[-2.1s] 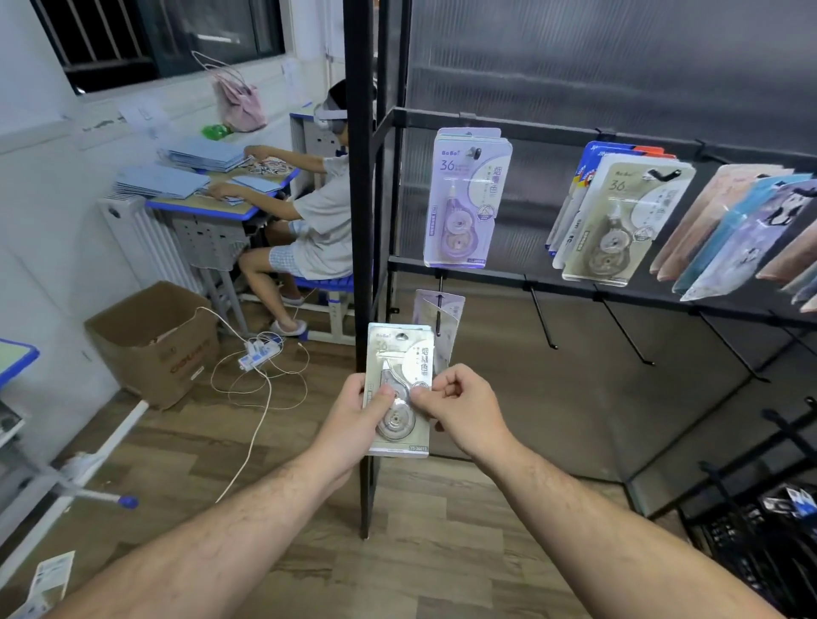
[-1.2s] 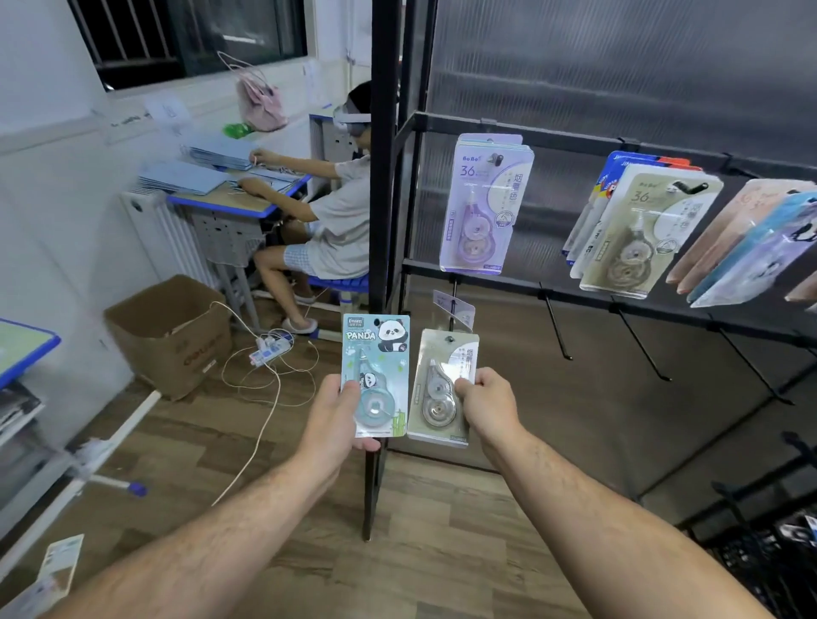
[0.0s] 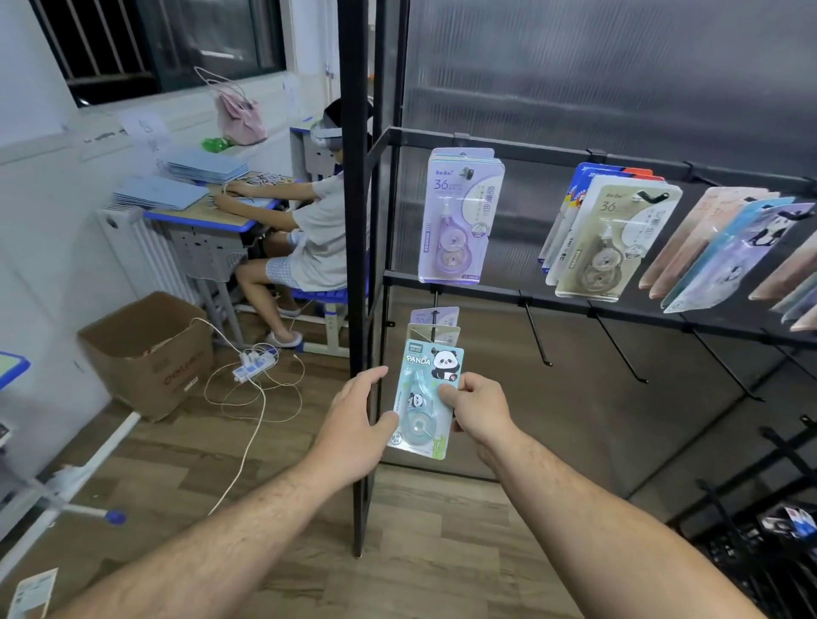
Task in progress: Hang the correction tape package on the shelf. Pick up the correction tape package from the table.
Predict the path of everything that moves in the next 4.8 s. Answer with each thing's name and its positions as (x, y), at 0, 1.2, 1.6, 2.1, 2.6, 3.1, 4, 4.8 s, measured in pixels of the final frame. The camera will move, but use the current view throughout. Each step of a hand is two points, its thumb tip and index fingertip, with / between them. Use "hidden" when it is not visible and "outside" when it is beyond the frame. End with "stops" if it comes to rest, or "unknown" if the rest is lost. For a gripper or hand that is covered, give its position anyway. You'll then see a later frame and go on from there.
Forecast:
teal panda correction tape package: (425, 398) (427, 365) stops
left hand: (389, 414)/(385, 367) (359, 463)/(352, 408) (149, 519)/(127, 460) outside outside outside outside outside
right hand: (444, 394)/(454, 400) (380, 460)/(373, 430) (190, 503)/(183, 461) outside outside outside outside outside

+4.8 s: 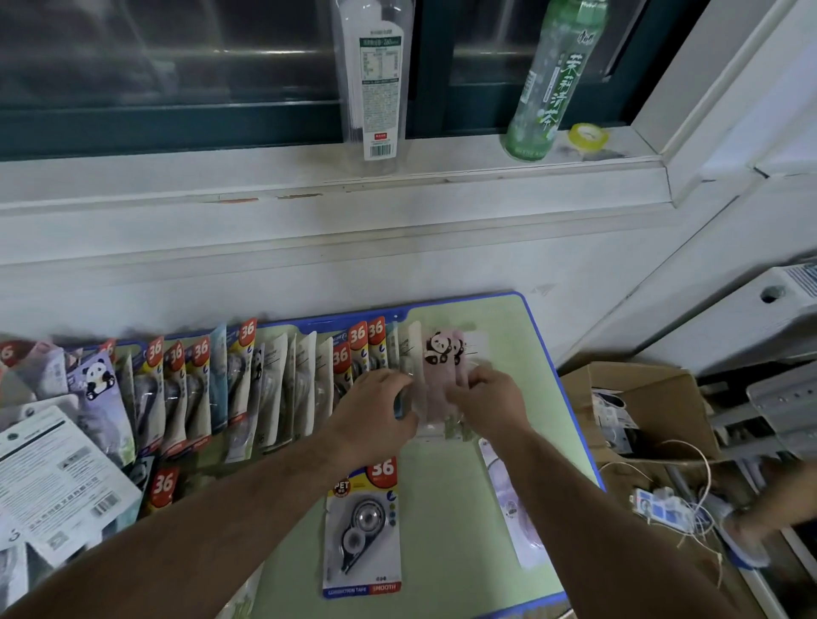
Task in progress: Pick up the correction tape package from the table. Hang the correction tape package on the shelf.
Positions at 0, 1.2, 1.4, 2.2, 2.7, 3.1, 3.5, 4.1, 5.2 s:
pink panda correction tape package: (440, 380) (619, 603) outside hidden hidden hidden hidden hidden hidden
left hand: (418, 410)/(411, 369) (622, 572)/(631, 538) outside unknown
right hand: (450, 392)/(459, 402) (646, 597)/(639, 613) outside unknown

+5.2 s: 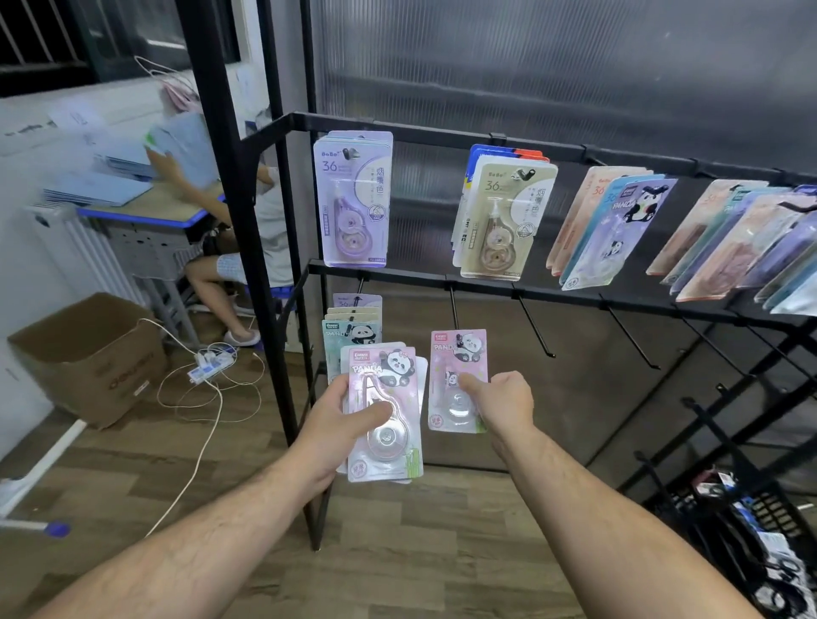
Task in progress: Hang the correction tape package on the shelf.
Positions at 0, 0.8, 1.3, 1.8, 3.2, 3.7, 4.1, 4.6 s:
pink panda correction tape package: (457, 380) (474, 314) stops
pink panda correction tape package: (383, 413) (429, 411) (462, 388) (455, 379) (463, 321) stops
white correction tape package: (420, 389) (387, 406) (386, 407) (393, 403) (448, 385) (468, 352) hidden hidden
white correction tape package: hidden hidden (354, 355) (363, 346) (370, 372) (414, 381) (457, 386) (455, 375)
left hand: (388, 411)/(379, 386) (415, 396)/(410, 379) (380, 393)/(379, 377) (383, 391)/(385, 374) (360, 381)/(361, 354) (404, 386)/(402, 357) (425, 394)/(419, 350) (406, 398)/(410, 362)
right hand: (458, 380)/(483, 395) (437, 406)/(457, 411) (477, 391)/(489, 392) (469, 381)/(481, 396) (478, 375)/(485, 382) (443, 382)/(442, 385) (492, 395)/(486, 394) (487, 388)/(485, 393)

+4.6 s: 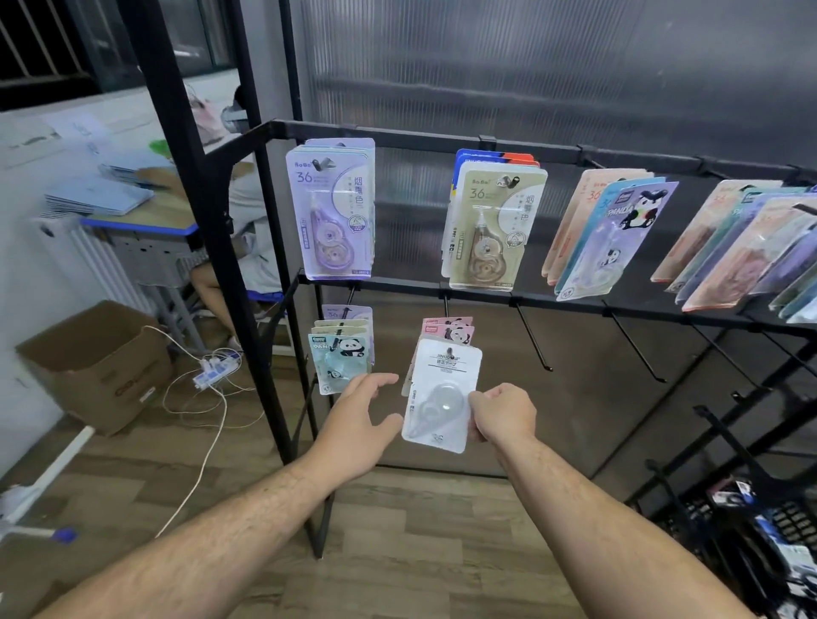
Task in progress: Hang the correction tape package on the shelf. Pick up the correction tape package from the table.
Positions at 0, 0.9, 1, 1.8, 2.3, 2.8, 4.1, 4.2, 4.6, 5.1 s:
white correction tape package: (442, 394) (440, 360) stops
left hand: (394, 415)/(398, 377) (109, 561)/(87, 492) (19, 591)/outside outside outside outside outside outside outside outside
right hand: (481, 404)/(478, 410) (142, 544)/(133, 497) (54, 562)/(49, 511) outside outside outside outside outside outside outside

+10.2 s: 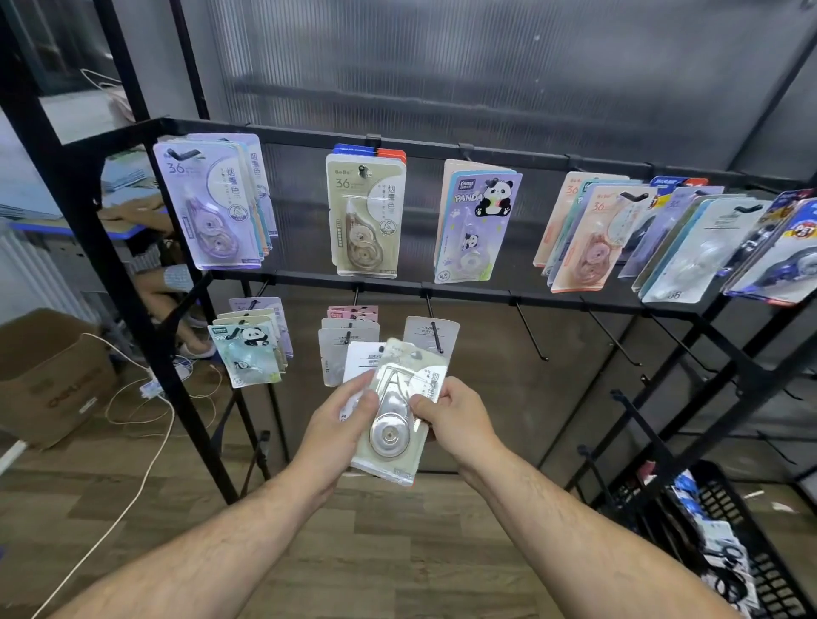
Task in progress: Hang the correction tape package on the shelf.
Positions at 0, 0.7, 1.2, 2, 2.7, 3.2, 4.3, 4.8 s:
beige correction tape package: (398, 411) (430, 393) (435, 395) (437, 343) (437, 343) hidden hidden hidden
white correction tape package: (360, 370) (346, 392) (352, 397) (404, 406) (439, 399) (435, 381) (436, 341) (436, 341)
white correction tape package: hidden (354, 454) (355, 463) (359, 378) (353, 403) (359, 401) (435, 404) (436, 396)
blue and red correction tape package: (396, 391) (388, 389) (395, 388) (397, 483) (390, 385) (399, 383) (359, 391) (354, 392)
left hand: (382, 386)/(382, 370) (346, 389)/(338, 355) (356, 400)/(330, 359) (381, 405)/(379, 399) (342, 395)/(345, 380) (348, 396)/(327, 358) (351, 402)/(323, 357) (346, 408)/(329, 366)
right hand: (409, 401)/(413, 393) (439, 387)/(448, 396) (448, 390)/(460, 400) (410, 404)/(425, 415) (454, 399)/(452, 399) (450, 388)/(455, 408) (449, 404)/(439, 391) (448, 394)/(455, 385)

